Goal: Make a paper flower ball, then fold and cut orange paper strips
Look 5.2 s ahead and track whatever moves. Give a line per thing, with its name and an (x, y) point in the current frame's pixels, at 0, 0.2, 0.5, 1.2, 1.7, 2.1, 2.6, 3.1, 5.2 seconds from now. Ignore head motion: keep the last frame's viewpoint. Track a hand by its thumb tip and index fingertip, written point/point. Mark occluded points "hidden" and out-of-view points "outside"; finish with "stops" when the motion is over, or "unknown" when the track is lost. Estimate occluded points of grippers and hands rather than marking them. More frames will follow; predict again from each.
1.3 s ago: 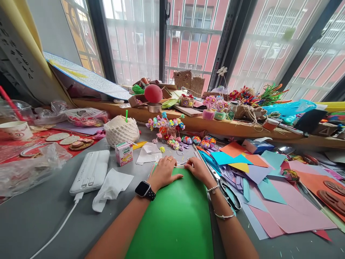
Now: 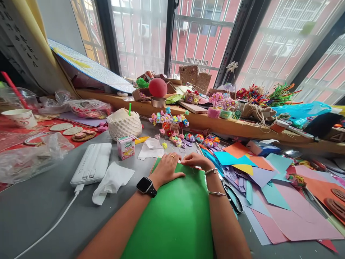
orange paper sheet: hidden hidden hidden hidden hidden hidden (188, 160) (189, 162) (180, 175)
left hand: (185, 174)/(181, 161) (186, 174)/(181, 162) (186, 174)/(181, 162) (186, 174)/(182, 163) (187, 172)/(182, 164) (186, 171)/(181, 164) (184, 165)/(181, 162) (186, 169)/(184, 164) unknown
right hand: (181, 163)/(188, 167) (182, 162)/(187, 167) (183, 161)/(186, 167) (184, 165)/(187, 169) (184, 165)/(189, 169) (184, 164)/(187, 168) (184, 157)/(186, 161) (183, 159)/(185, 162) (212, 154)/(211, 157)

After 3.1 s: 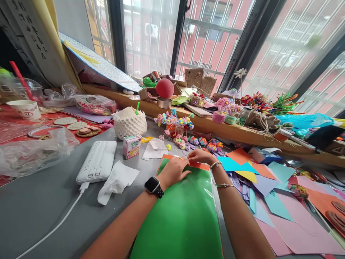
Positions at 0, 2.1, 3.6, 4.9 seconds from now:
orange paper sheet: (194, 165) (183, 177) (190, 187) (192, 175)
right hand: (187, 161)/(189, 164) (217, 158)/(216, 161) (205, 155)/(201, 148) (201, 146)/(198, 148)

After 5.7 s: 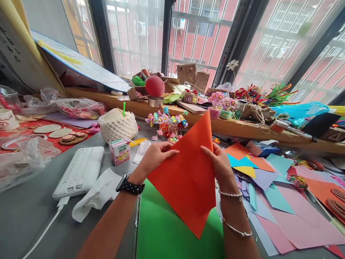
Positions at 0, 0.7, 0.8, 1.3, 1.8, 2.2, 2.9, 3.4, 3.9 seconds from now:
orange paper sheet: (189, 176) (198, 156) (198, 154) (205, 149) (206, 148) (206, 149) (212, 140) (215, 134) (201, 136)
left hand: (179, 151)/(178, 153) (189, 140)/(187, 143) (190, 140)/(187, 145) (190, 144)/(188, 146) (190, 144)/(190, 144) (189, 144)/(191, 142) (189, 138)/(193, 135) (173, 137)/(185, 134) (178, 138)/(183, 133)
right hand: (203, 147)/(201, 144) (224, 140)/(226, 134) (224, 140)/(226, 134) (228, 141)/(231, 133) (228, 142)/(231, 134) (227, 142)/(232, 135) (217, 143)/(223, 135) (229, 138)/(234, 128) (211, 136)/(213, 129)

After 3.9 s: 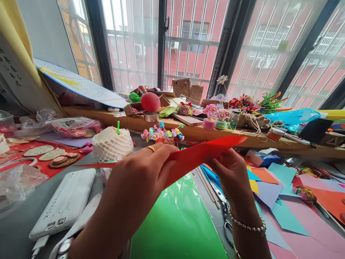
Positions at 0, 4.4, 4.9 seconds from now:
orange paper sheet: (194, 157) (211, 181) (213, 180)
right hand: (205, 157)/(207, 148) (268, 183)/(281, 189) (283, 179)/(284, 184)

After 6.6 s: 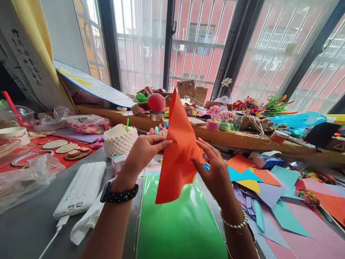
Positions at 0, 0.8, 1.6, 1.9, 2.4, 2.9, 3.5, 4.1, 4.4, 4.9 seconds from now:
orange paper sheet: (178, 155) (187, 181) (180, 234) (179, 235) (175, 235) (175, 238) (175, 239) (176, 235) (177, 234) (176, 237)
left hand: (176, 142)/(173, 139) (172, 156)/(171, 156) (171, 188)/(166, 188) (171, 187)/(166, 187) (170, 184)/(168, 181) (169, 185)/(168, 180) (169, 185)/(167, 180) (168, 185)/(165, 178) (181, 180)/(182, 170) (194, 178)/(194, 171)
right hand: (196, 158)/(198, 139) (198, 163)/(196, 160) (186, 205)/(183, 183) (184, 208)/(182, 185) (183, 206)/(181, 186) unknown

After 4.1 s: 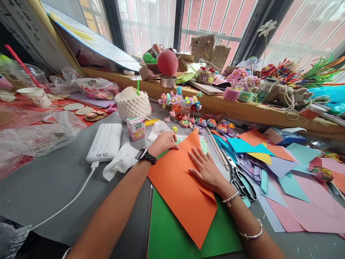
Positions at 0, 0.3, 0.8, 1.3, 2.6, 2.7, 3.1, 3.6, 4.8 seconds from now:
left hand: (179, 149)/(176, 143) (191, 145)/(193, 137) (204, 145)/(204, 140) (201, 144)/(203, 138) (201, 144)/(202, 137) unknown
right hand: (189, 169)/(189, 152) (188, 170)/(188, 152) (187, 170)/(189, 151) (192, 177)/(193, 158) unknown

